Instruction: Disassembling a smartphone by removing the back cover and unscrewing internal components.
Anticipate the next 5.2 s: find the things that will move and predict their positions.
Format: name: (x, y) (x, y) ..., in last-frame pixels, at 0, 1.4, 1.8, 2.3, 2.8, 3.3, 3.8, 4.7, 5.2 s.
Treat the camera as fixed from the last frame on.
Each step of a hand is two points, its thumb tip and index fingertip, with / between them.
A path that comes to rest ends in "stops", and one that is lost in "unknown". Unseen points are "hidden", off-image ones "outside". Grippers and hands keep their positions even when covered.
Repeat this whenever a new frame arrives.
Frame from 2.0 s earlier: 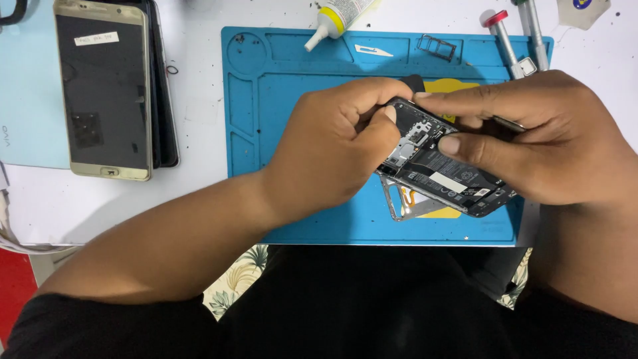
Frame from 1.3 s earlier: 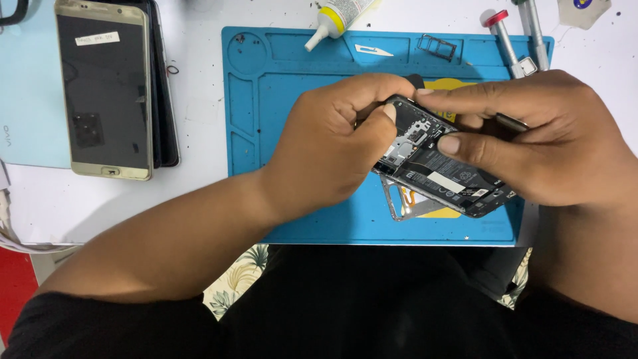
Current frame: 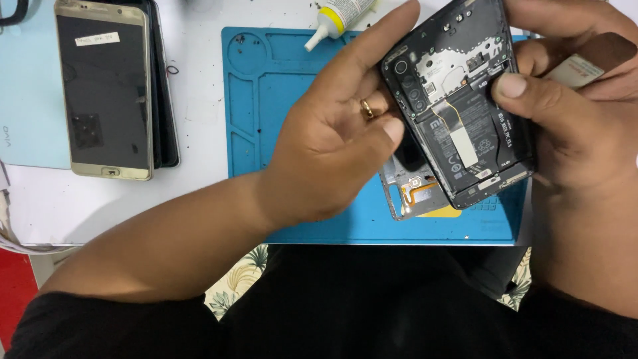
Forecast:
opened black smartphone: (459, 103) (431, 102) (427, 105) (421, 103) (428, 100) (430, 102) (437, 97) (453, 93) (456, 100)
flat metal pry tool: (586, 64) (543, 82) (538, 88) (531, 91) (538, 92) (541, 98) (556, 92) (573, 71) (579, 76)
left hand: (399, 120)/(406, 16) (381, 106)/(384, 11) (364, 86)/(384, 28) (366, 94)/(388, 26) (377, 106)/(384, 12) (381, 106)/(394, 12) (370, 79)/(374, 2) (386, 100)/(394, 107) (394, 93)/(384, 99)
right hand: (498, 82)/(517, 8) (467, 89)/(490, 24) (466, 92)/(488, 30) (460, 93)/(481, 35) (468, 92)/(491, 28) (470, 93)/(503, 31) (477, 90)/(518, 27) (491, 71)/(527, 15) (496, 86)/(532, 17)

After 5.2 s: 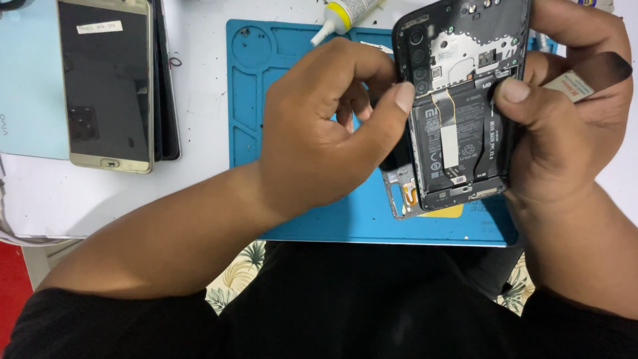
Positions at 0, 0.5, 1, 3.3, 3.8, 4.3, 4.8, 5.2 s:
opened black smartphone: (462, 100) (451, 102) (477, 84) hidden (337, 89) (405, 171) (500, 111) (530, 95)
phone back cover: (402, 184) (402, 184) (402, 184) (379, 130) (364, 135) (366, 99) (366, 99) (390, 113)
flat metal pry tool: (585, 79) (571, 84) (597, 76) (498, 76) stops
left hand: (401, 91)/(391, 97) (389, 83)/(376, 112) (423, 148)/(445, 60) unknown
right hand: (502, 87)/(540, 19) (492, 87)/(528, 26) (528, 69)/(565, 5) (385, 177)/(408, 80) (392, 142)/(379, 103) (499, 100)/(471, 82) (580, 77)/(556, 83) (617, 86)/(599, 84)

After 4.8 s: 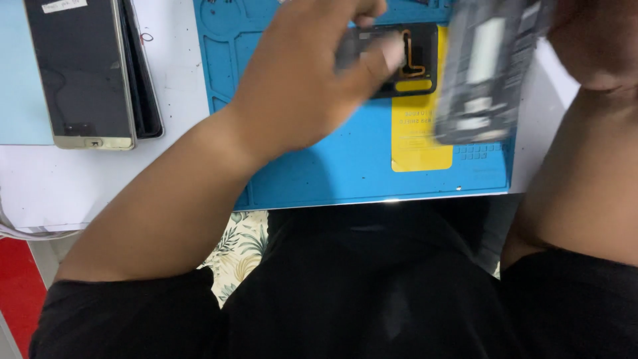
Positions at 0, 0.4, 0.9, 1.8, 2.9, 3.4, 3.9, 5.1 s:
opened black smartphone: (488, 65) (519, 47) (513, 42) (502, 19) (379, 117) (365, 100) (368, 96) (377, 109)
phone back cover: (389, 62) (369, 66) (366, 67) (370, 17) outside outside stops
red-capped precision screwdriver: (505, 6) (505, 6) (505, 6) (505, 6) (505, 6) hidden hidden (476, 33)
left hand: (389, 56)/(386, 28) (370, 101)/(338, 42) (363, 109)/(335, 64) (348, 12)/(353, 10) (412, 62)/(404, 27) (393, 190)/(396, 136) (372, 199)/(400, 130) (383, 206)/(406, 132)
right hand: (565, 16)/(543, 27) (607, 24)/(588, 25) (534, 78)/(517, 71) (592, 13)/(571, 4) (402, 62)/(404, 44) (473, 15)/(484, 18) unknown

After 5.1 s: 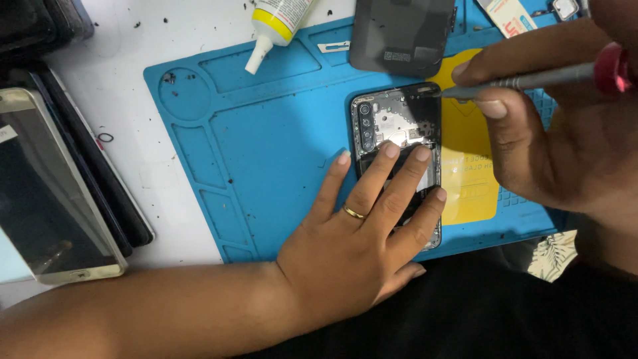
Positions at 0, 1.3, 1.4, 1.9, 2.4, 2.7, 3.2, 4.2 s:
red-capped precision screwdriver: (533, 81) (451, 109) (466, 97) (479, 94) (481, 100) (484, 105) (521, 93) (555, 65)
right hand: (486, 95)/(477, 71) (474, 151)/(466, 95) (467, 136)/(476, 86) (472, 100)/(475, 76) (502, 117)/(460, 91) (471, 128)/(463, 101) (502, 116)/(463, 85) (535, 74)/(489, 69)

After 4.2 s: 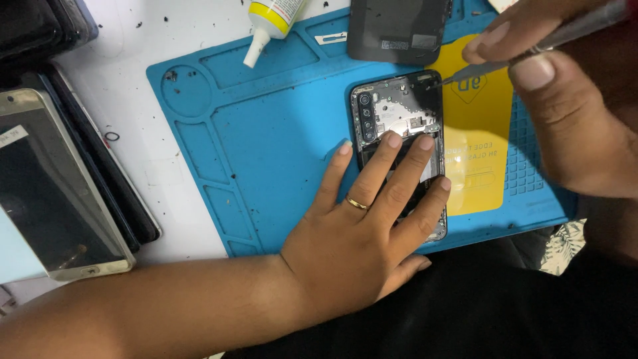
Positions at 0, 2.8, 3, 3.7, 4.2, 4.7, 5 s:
red-capped precision screwdriver: (548, 43) hidden (489, 8) (485, 74) (480, 76) (471, 78) (467, 80)
right hand: (532, 56)/(487, 55) outside/(515, 6) (497, 18)/(469, 18) (416, 96)/(431, 46) (414, 103)/outside (436, 131)/(406, 99) (418, 105)/(436, 61)

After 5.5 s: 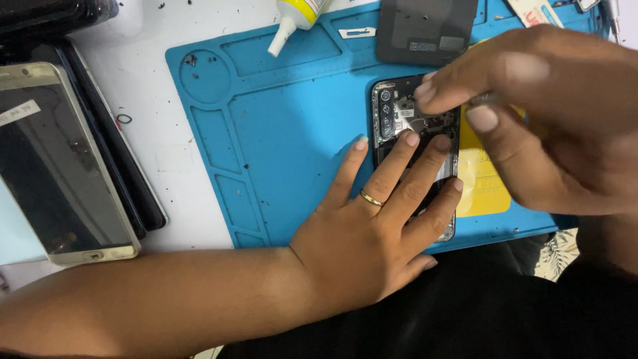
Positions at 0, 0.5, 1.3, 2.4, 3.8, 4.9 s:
red-capped precision screwdriver: (482, 99) (471, 104) (483, 108) (431, 83) (549, 65) (506, 70)
right hand: (480, 108)/(458, 90) (460, 135)/(475, 101) (454, 133)/(484, 99) (417, 88)/(414, 33) (509, 73)/(488, 53) (440, 102)/outside

